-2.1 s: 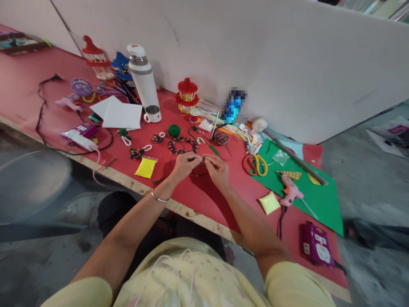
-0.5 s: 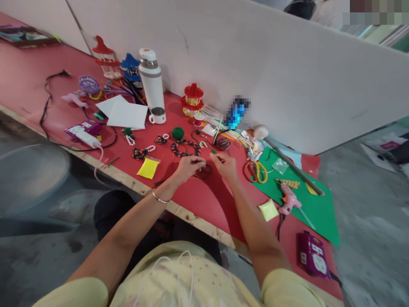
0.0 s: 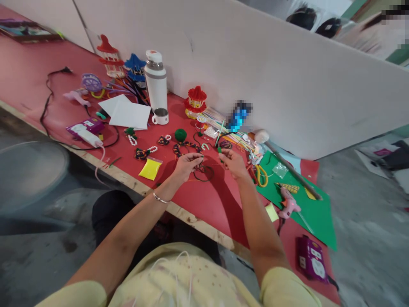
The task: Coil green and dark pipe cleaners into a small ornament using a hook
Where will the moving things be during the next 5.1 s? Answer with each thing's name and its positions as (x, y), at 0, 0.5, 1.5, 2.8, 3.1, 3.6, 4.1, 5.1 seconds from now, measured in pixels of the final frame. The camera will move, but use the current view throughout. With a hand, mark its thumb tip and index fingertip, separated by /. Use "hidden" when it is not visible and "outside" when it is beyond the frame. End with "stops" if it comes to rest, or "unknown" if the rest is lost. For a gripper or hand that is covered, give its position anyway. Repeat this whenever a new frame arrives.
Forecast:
green-handled crochet hook: (221, 151) (223, 156) (222, 167) (224, 171) (220, 171) (220, 172) (215, 175) (264, 201)
green and dark fuzzy strand: (203, 169) (202, 170) (205, 172) (204, 170) (203, 167) (200, 168) (205, 164) (211, 184)
left hand: (205, 159)/(202, 158) (205, 161)/(202, 159) (206, 163)/(205, 162) (207, 161)/(200, 165) (207, 161)/(207, 155) (207, 163)/(206, 154) (210, 161)/(207, 152) (215, 188)/(219, 180)
right hand: (217, 153)/(219, 154) (220, 155)/(220, 155) (215, 165)/(212, 162) (216, 161)/(211, 171) (212, 163)/(207, 172) (212, 166)/(207, 167) (206, 169)/(207, 163) (237, 197)/(230, 192)

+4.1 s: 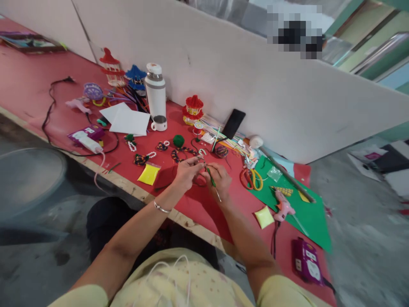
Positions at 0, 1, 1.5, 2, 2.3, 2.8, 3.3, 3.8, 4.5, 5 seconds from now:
green-handled crochet hook: (212, 179) (254, 200) (234, 200) (243, 202) (250, 199) (233, 197) (243, 201) (256, 204) (234, 188) (228, 191)
green and dark fuzzy strand: (203, 169) (208, 188) (211, 178) (201, 187) (201, 188) (206, 178) (205, 190) (203, 193) (207, 179) (203, 179)
left hand: (207, 165)/(204, 157) (211, 191)/(215, 184) (222, 179)/(218, 159) (207, 190)/(215, 178) (204, 192)/(213, 183) (214, 182)/(212, 155) (211, 196)/(217, 168) (205, 203)/(219, 181) (216, 192)/(217, 175) (214, 185)/(211, 165)
right hand: (203, 174)/(204, 168) (231, 199)/(225, 195) (220, 188)/(218, 182) (220, 206)/(214, 191) (231, 207)/(222, 195) (217, 189)/(214, 178) (225, 204)/(218, 189) (236, 214)/(227, 201) (232, 182)/(220, 180) (223, 183)/(213, 180)

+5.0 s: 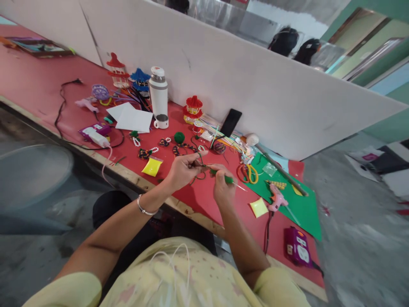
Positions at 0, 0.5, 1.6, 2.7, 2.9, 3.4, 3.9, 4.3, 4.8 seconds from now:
green-handled crochet hook: (223, 177) (224, 181) (230, 181) (244, 186) (230, 184) (235, 191) (247, 186) (229, 190) (242, 184)
green and dark fuzzy strand: (201, 166) (202, 168) (208, 173) (203, 177) (209, 175) (208, 177) (207, 182) (210, 173) (206, 176)
left hand: (211, 171)/(209, 155) (211, 169)/(212, 154) (212, 176)/(217, 160) (201, 180)/(213, 174) (212, 179)/(219, 163) (206, 180)/(218, 170) (202, 186)/(214, 182) (215, 179)/(219, 162) (203, 182)/(214, 175)
right hand: (219, 169)/(210, 168) (220, 177)/(214, 170) (229, 176)/(219, 173) (229, 188)/(221, 184) (230, 177)/(220, 176) (223, 188)/(219, 178) (236, 188)/(225, 187) (221, 182)/(217, 176) (228, 184)/(222, 178)

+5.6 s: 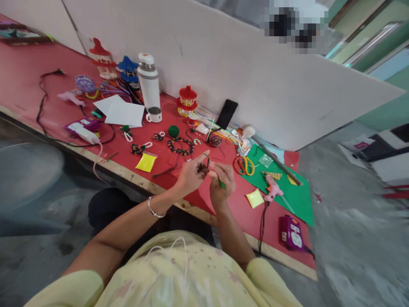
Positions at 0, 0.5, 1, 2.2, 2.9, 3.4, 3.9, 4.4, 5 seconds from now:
green-handled crochet hook: (220, 182) (239, 179) (232, 174) (243, 173) (234, 180) (247, 175) (217, 185) (228, 180) (228, 181)
green and dark fuzzy strand: (204, 167) (204, 171) (207, 170) (207, 175) (210, 171) (208, 179) (206, 174) (211, 169) (210, 170)
left hand: (211, 173)/(213, 155) (201, 180)/(212, 171) (207, 178)/(217, 165) (202, 182)/(213, 175) (215, 182)/(220, 164) (200, 190)/(213, 182) (208, 182)/(216, 167) (217, 178)/(216, 166) (215, 173)/(213, 163)
right hand: (211, 173)/(210, 167) (223, 178)/(218, 172) (237, 169)/(222, 171) (240, 171)/(226, 173) (224, 174)/(219, 168) (239, 174)/(229, 177) (208, 178)/(206, 174) (219, 173)/(216, 168) (219, 172)/(217, 167)

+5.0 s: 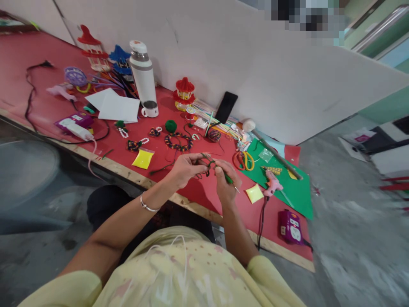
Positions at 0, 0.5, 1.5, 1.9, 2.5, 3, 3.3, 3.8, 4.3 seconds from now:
green-handled crochet hook: (226, 177) (230, 172) (234, 170) (235, 171) (233, 169) (226, 161) (228, 161) (230, 163) (230, 165)
left hand: (212, 169)/(211, 158) (206, 168)/(210, 160) (212, 168)/(213, 161) (211, 169)/(213, 163) (208, 169)/(210, 163) (203, 164)/(205, 158) stops
right hand: (217, 168)/(215, 163) (223, 168)/(218, 164) (228, 165)/(221, 164) (229, 166)/(223, 164) (227, 164)/(219, 164) (216, 163)/(214, 158) (216, 162)/(215, 159) (218, 164)/(215, 161) (215, 165)/(212, 163)

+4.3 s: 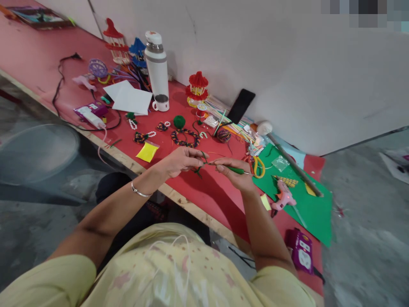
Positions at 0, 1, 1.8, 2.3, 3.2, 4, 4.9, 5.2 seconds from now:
green-handled crochet hook: (233, 169) (221, 177) (222, 179) (227, 175) (230, 172) (220, 181) (227, 175) (228, 174)
left hand: (205, 166)/(208, 159) (210, 161)/(210, 154) (211, 160)/(209, 148) (204, 165)/(208, 157) (207, 163)/(207, 155) (212, 163)/(207, 146) (202, 165)/(205, 154) (204, 166)/(207, 152)

